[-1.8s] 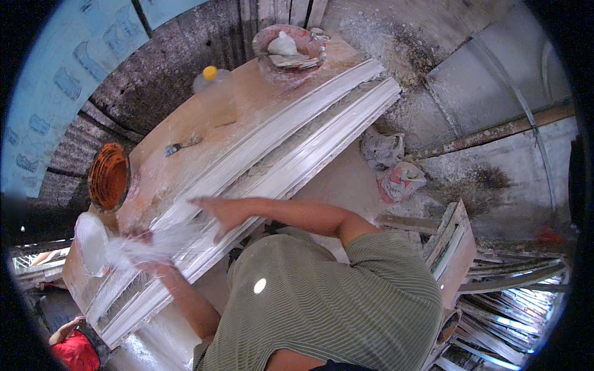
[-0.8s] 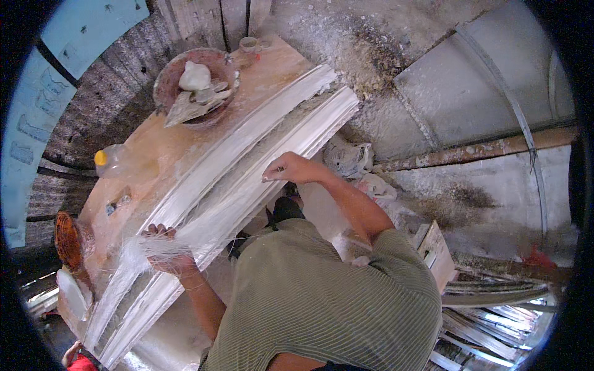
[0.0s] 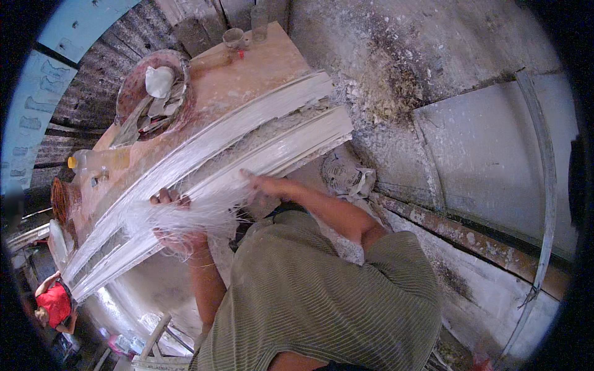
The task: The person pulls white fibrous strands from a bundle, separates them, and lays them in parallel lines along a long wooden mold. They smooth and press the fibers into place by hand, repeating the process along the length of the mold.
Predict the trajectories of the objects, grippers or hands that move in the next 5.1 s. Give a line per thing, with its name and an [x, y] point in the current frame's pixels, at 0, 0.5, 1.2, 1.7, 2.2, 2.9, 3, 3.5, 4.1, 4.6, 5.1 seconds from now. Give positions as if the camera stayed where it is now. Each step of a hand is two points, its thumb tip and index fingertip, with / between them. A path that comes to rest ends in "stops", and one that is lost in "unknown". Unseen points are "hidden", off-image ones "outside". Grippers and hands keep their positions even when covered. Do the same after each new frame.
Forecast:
bundle of white fiber strands: [176, 217] [157, 233] [154, 236] [135, 259] [128, 275] [121, 266] [117, 272] [111, 278] [110, 278] [105, 280] [95, 275]
left hand: [149, 224]/[150, 198] [137, 233]/[134, 215] [135, 243]/[130, 223] [120, 262]/[116, 247] [120, 265]/[114, 258] [105, 266]/[103, 257] [102, 273]/[99, 264] [101, 277]/[96, 264] [94, 276]/[93, 264] [93, 277]/[91, 267] [83, 281]/[79, 267]
right hand: [247, 174]/[246, 177] [275, 157]/[276, 163] [280, 146]/[285, 145] [220, 177]/[223, 183] [310, 125]/[332, 121] [191, 195]/[199, 206] [196, 192]/[206, 198] [187, 216]/[186, 194] [159, 255]/[159, 243] [212, 203]/[202, 185] [131, 263]/[125, 250]

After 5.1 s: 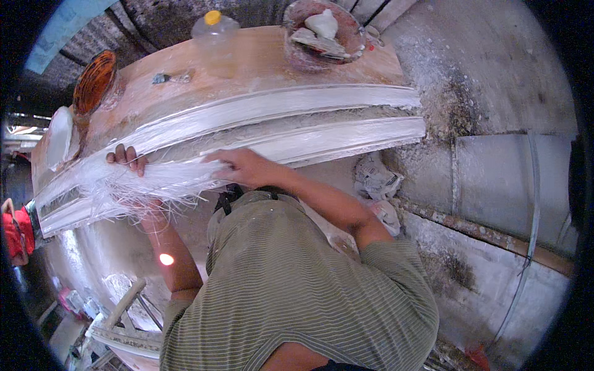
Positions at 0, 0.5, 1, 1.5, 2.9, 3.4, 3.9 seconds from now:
bundle of white fiber strands: [137, 183] [113, 207] [149, 190] [88, 218] [82, 227] [65, 219] [66, 228]
left hand: [109, 184]/[114, 160] [93, 198]/[92, 185] [120, 182]/[125, 163] [71, 209]/[72, 201] [64, 212]/[66, 212] [51, 206]/[52, 201] [53, 226]/[52, 215]
right hand: [219, 179]/[208, 161] [295, 154]/[289, 142] [215, 193]/[204, 158] [243, 161]/[237, 152] [228, 177]/[219, 151] [133, 201]/[129, 182] [189, 183]/[178, 162]

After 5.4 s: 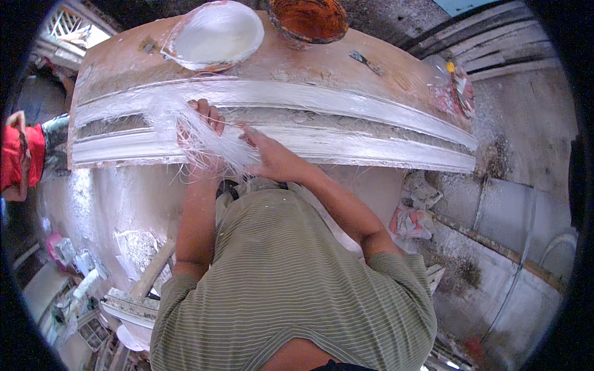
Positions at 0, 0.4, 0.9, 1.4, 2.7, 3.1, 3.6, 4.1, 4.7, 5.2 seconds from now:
bundle of white fiber strands: [198, 134] [128, 154] [172, 115] [163, 101] [76, 131] [54, 144] [71, 142] [54, 142] [53, 140] [43, 154]
left hand: [173, 120]/[191, 107] [107, 149]/[110, 131] [148, 101]/[167, 86] [187, 81]/[205, 83] [71, 106]/[76, 109] [49, 135]/[54, 128] [63, 137]/[70, 128] [49, 140]/[53, 126] [46, 140]/[49, 131] [36, 153]/[39, 140]
right hand: [248, 169]/[246, 126] [302, 153]/[298, 144] [221, 163]/[237, 118] [192, 175]/[209, 162] [144, 178]/[154, 170] [218, 156]/[224, 131] [140, 164]/[142, 149] [206, 148]/[213, 126] [85, 163]/[87, 144] [187, 159]/[187, 127]

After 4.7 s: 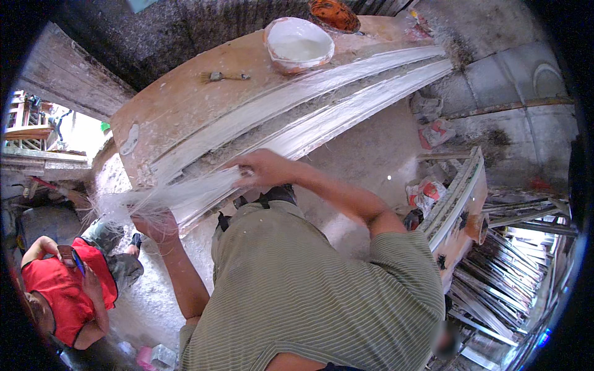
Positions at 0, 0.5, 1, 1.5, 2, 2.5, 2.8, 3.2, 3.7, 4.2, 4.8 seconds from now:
bundle of white fiber strands: [147, 203] [136, 231] [132, 215] [95, 262] [109, 232] [75, 280] [91, 266] [109, 238] [148, 211] [104, 270] [114, 235]
left hand: [131, 210]/[134, 195] [120, 237]/[120, 216] [120, 223]/[123, 209] [86, 270]/[85, 251] [96, 236]/[99, 224] [69, 284]/[69, 277] [80, 270]/[79, 266] [99, 242]/[98, 228] [129, 212]/[132, 198] [94, 270]/[91, 260] [103, 241]/[104, 223]
right hand: [239, 184]/[227, 167] [326, 136]/[315, 111] [200, 205]/[187, 186] [210, 202]/[195, 181] [183, 217]/[174, 203] [209, 192]/[196, 188] [249, 168]/[240, 164] [269, 162]/[257, 137] [238, 186]/[227, 173] [278, 156]/[267, 144] [186, 222]/[172, 203]

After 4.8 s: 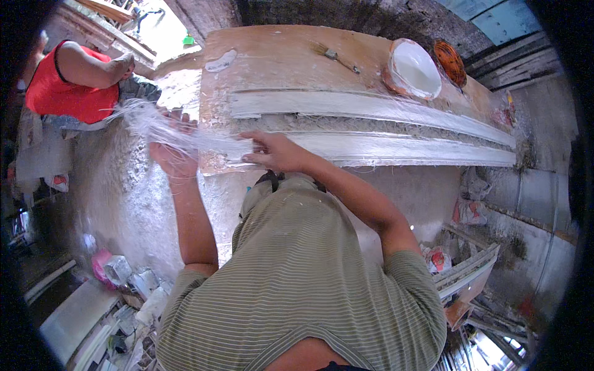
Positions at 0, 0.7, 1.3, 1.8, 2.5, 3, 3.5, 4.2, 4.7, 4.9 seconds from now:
bundle of white fiber strands: [167, 132] [111, 164] [121, 114] [88, 136] [149, 109] [107, 151] [105, 146] [184, 84] [160, 107] [179, 103]
left hand: [151, 131]/[165, 114] [103, 166]/[106, 154] [105, 107]/[112, 102] [68, 137]/[73, 129] [137, 101]/[144, 91] [107, 155]/[110, 147] [105, 141]/[108, 133] [197, 92]/[192, 83] [168, 107]/[167, 99] [183, 96]/[193, 88]
right hand: [248, 161]/[242, 137] [285, 159]/[281, 127] [243, 105]/[243, 97] [270, 97]/[272, 92] [204, 169]/[200, 140] [322, 152]/[320, 150] [418, 151]/[422, 148] [234, 173]/[231, 150] [378, 143]/[369, 142] [431, 145]/[432, 147]

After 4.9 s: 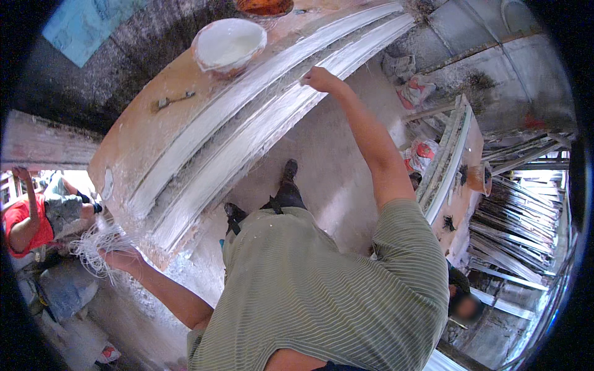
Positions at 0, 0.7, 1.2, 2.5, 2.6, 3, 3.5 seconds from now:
bundle of white fiber strands: [102, 247] [290, 95] [260, 113] [316, 50] [357, 31] [385, 27] [394, 70]
left hand: [99, 241]/[101, 229] [272, 84]/[279, 79] [236, 108]/[240, 98] [308, 46]/[310, 37] [348, 22]/[349, 20] [378, 20]/[375, 16] [398, 76]/[389, 65]
right hand: [301, 84]/[306, 84] [321, 122]/[299, 102] [350, 70]/[342, 67] [377, 51]/[359, 32] [382, 44]/[364, 24] [395, 30]/[392, 33] [386, 21]/[385, 20]

